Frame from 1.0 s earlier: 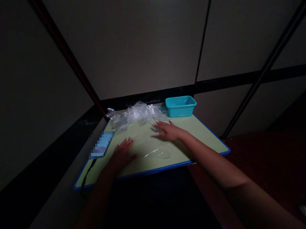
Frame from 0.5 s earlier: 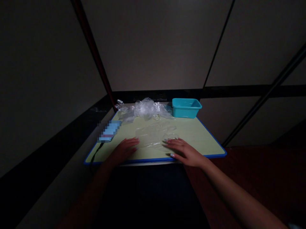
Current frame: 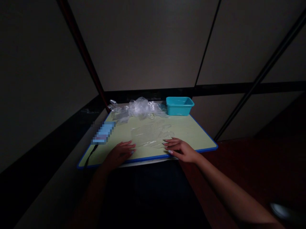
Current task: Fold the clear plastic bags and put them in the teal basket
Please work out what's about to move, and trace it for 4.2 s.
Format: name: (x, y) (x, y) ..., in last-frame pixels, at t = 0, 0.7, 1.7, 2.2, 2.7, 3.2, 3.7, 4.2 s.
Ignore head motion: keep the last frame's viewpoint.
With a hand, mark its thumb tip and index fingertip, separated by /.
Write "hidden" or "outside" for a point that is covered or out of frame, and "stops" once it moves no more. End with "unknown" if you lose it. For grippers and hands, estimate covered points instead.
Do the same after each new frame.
left hand: (132, 153)/(137, 150) (132, 152)/(136, 148) (131, 153)/(137, 150) (131, 151)/(135, 145) stops
right hand: (170, 153)/(164, 151) (166, 137)/(160, 138) (157, 126)/(156, 132) (156, 127)/(157, 132) (156, 133)/(153, 127) (155, 135)/(153, 131) (157, 136)/(160, 133) (156, 129)/(159, 130)

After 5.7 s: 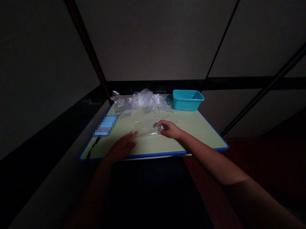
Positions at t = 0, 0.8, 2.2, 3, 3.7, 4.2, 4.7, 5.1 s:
left hand: (136, 143)/(137, 133) (139, 147)/(140, 138) (138, 147)/(138, 139) (139, 149)/(140, 139) (139, 148)/(139, 137) (139, 149)/(140, 137) (139, 148)/(139, 135) (138, 147)/(138, 134)
right hand: (159, 133)/(157, 127) (159, 131)/(156, 127) (157, 131)/(152, 126) stops

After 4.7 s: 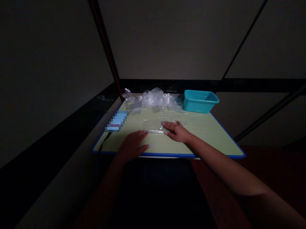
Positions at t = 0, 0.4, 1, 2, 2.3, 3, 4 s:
left hand: (148, 146)/(148, 133) (147, 145)/(147, 132) (148, 145)/(149, 136) (147, 145)/(145, 131) (148, 145)/(148, 135) (147, 145)/(147, 134) (154, 147)/(153, 133)
right hand: (166, 133)/(161, 124) (166, 135)/(161, 125) (168, 132)/(163, 126) (164, 144)/(157, 132) stops

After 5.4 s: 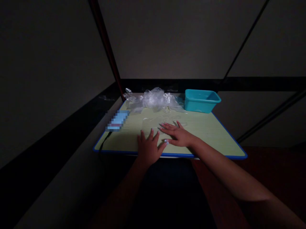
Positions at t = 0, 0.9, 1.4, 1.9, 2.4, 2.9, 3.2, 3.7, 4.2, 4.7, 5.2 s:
right hand: (166, 141)/(159, 128) (162, 141)/(157, 130) (168, 133)/(166, 124) (163, 134)/(160, 126) (161, 134)/(156, 127) (166, 130)/(165, 122) (166, 136)/(162, 126) (167, 143)/(163, 132) (167, 144)/(163, 132) (167, 144)/(164, 131) (168, 144)/(165, 129)

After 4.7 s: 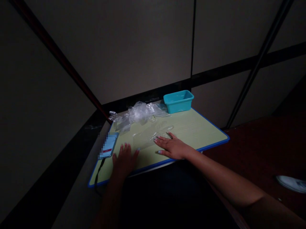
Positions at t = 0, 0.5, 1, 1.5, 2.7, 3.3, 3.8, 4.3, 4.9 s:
left hand: (137, 151)/(131, 145) (137, 128)/(136, 127) (136, 132)/(135, 134) (137, 135)/(135, 135) (137, 132)/(137, 133) (142, 136)/(144, 132) (142, 137)/(145, 134) (142, 137)/(144, 134) (143, 139)/(141, 130)
right hand: (159, 153)/(153, 142) (159, 153)/(153, 139) (157, 121)/(160, 120) (156, 123)/(158, 120) unknown

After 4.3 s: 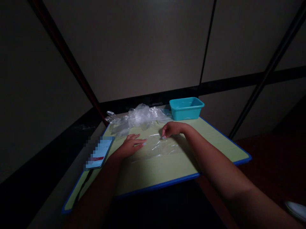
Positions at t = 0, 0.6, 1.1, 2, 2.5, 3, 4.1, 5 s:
left hand: (143, 144)/(145, 141) (143, 147)/(141, 136) (144, 149)/(140, 137) (156, 145)/(154, 134) unknown
right hand: (165, 138)/(163, 138) (152, 140)/(147, 133) (149, 143)/(146, 135) (157, 145)/(153, 134) unknown

